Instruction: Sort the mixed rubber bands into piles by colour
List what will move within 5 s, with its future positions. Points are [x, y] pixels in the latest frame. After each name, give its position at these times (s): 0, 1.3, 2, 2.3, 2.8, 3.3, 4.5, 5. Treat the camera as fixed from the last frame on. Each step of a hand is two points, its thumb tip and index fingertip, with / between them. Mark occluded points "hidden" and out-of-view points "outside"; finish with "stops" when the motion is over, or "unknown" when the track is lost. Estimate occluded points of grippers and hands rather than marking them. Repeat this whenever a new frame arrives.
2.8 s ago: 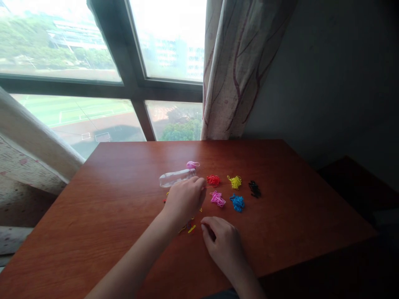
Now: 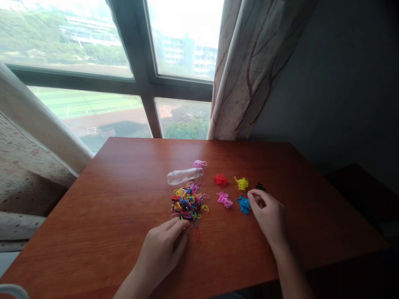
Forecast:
red rubber band: [198, 234] [204, 218] [219, 178] hidden hidden hidden hidden hidden
left hand: [183, 231]/[190, 229] [198, 218]/[199, 223] [214, 182]/[214, 184] [199, 199]/[199, 200] [181, 234]/[185, 232] stops
right hand: [250, 194]/[248, 195] [214, 225]/[211, 231] [207, 232]/[203, 236] [207, 231]/[203, 236] [200, 229]/[200, 231] [204, 227]/[200, 231] [242, 217]/[241, 219] [211, 227]/[208, 233]

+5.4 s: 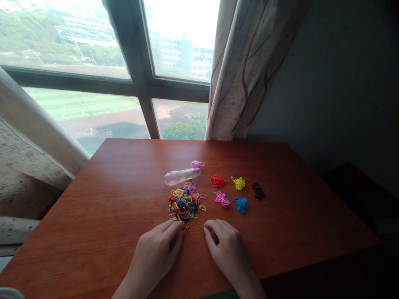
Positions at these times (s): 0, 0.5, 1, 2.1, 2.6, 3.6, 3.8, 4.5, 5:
black rubber band: hidden hidden hidden hidden [191, 221] [247, 198] [259, 197] [254, 198] [255, 196]
left hand: [180, 231]/[185, 228] [181, 232]/[184, 231] [179, 232]/[183, 233] [219, 186]/[218, 189] [175, 232]/[179, 229] [175, 236]/[179, 237] stops
right hand: [209, 228]/[205, 234] [209, 228]/[205, 234] [209, 228]/[205, 234] [209, 228]/[204, 231] [197, 227]/[192, 226] [252, 203]/[251, 203] [264, 196]/[263, 198] [257, 203]/[256, 204] [256, 199]/[254, 196]

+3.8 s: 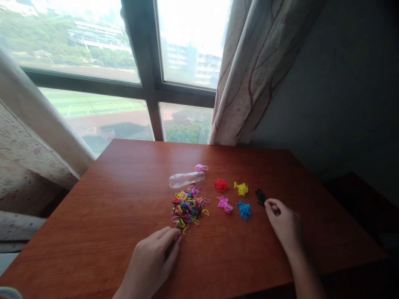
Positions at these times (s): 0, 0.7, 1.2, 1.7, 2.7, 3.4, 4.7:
left hand: [178, 239]/[181, 241] [178, 238]/[181, 239] [178, 239]/[181, 240] [178, 238]/[181, 239] [180, 235]/[182, 234] [237, 184]/[235, 180] [175, 232]/[180, 227]
right hand: [267, 203]/[266, 204] [260, 209]/[259, 210] [259, 206]/[257, 202] [261, 204]/[260, 200] [215, 232]/[208, 231] stops

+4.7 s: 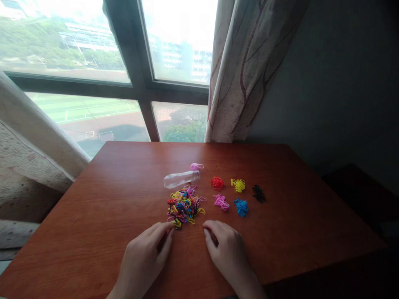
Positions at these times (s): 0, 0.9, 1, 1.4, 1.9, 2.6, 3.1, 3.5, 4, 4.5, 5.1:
black rubber band: [178, 228] [178, 228] [179, 234] [182, 234] [259, 199] [254, 197] hidden hidden hidden hidden hidden
yellow rubber band: [178, 223] [178, 223] [178, 223] [178, 223] [178, 223] [178, 223] [178, 223] [178, 223] [194, 222] [212, 203] [232, 184]
left hand: [170, 233]/[176, 228] [173, 234]/[177, 231] [172, 234]/[177, 231] [172, 234]/[177, 232] [173, 233]/[177, 230] [172, 234]/[177, 231] [171, 233]/[176, 226] [170, 229]/[174, 222] [189, 229]/[192, 228] [192, 225]/[193, 230] [232, 186]/[233, 187]
right hand: [210, 231]/[203, 232] [193, 239]/[189, 240] [187, 239]/[184, 240] [192, 236]/[189, 242] [263, 198]/[262, 199] [258, 200]/[258, 199] [219, 225]/[213, 226] stops

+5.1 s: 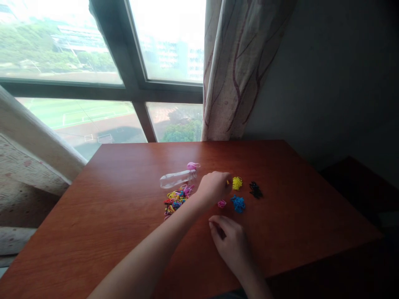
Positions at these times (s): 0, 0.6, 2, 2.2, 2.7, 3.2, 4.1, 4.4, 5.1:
black rubber band: hidden hidden hidden [192, 217] [193, 215] [201, 217] [259, 197] hidden hidden
left hand: [228, 184]/[230, 185] [225, 188]/[227, 187] [182, 236]/[187, 239] [182, 236]/[187, 239] [182, 236]/[187, 240] [183, 236]/[188, 240] [184, 236]/[188, 239] [181, 234]/[186, 234] [178, 227]/[179, 223]
right hand: [214, 224]/[209, 224] [214, 223]/[208, 225] [200, 218]/[197, 219] [197, 220]/[195, 221] [197, 218]/[195, 220] [203, 220]/[201, 224] [261, 201]/[262, 202] [238, 211]/[237, 214] [212, 221]/[209, 225]

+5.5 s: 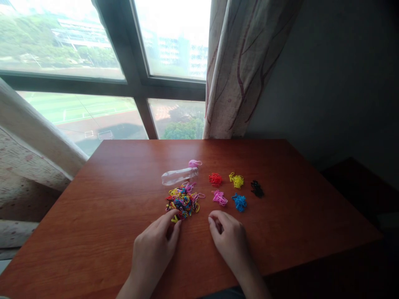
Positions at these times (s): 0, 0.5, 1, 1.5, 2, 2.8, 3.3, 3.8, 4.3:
pink rubber band: hidden hidden hidden [183, 221] [183, 221] [187, 222] [208, 208] [218, 194] hidden
left hand: [176, 222]/[177, 213] [177, 221]/[177, 215] [177, 222]/[178, 217] [174, 220]/[175, 216] [175, 220]/[175, 221] [180, 226]/[183, 225] [200, 208]/[201, 210] [213, 196]/[215, 198] [171, 230]/[174, 229]

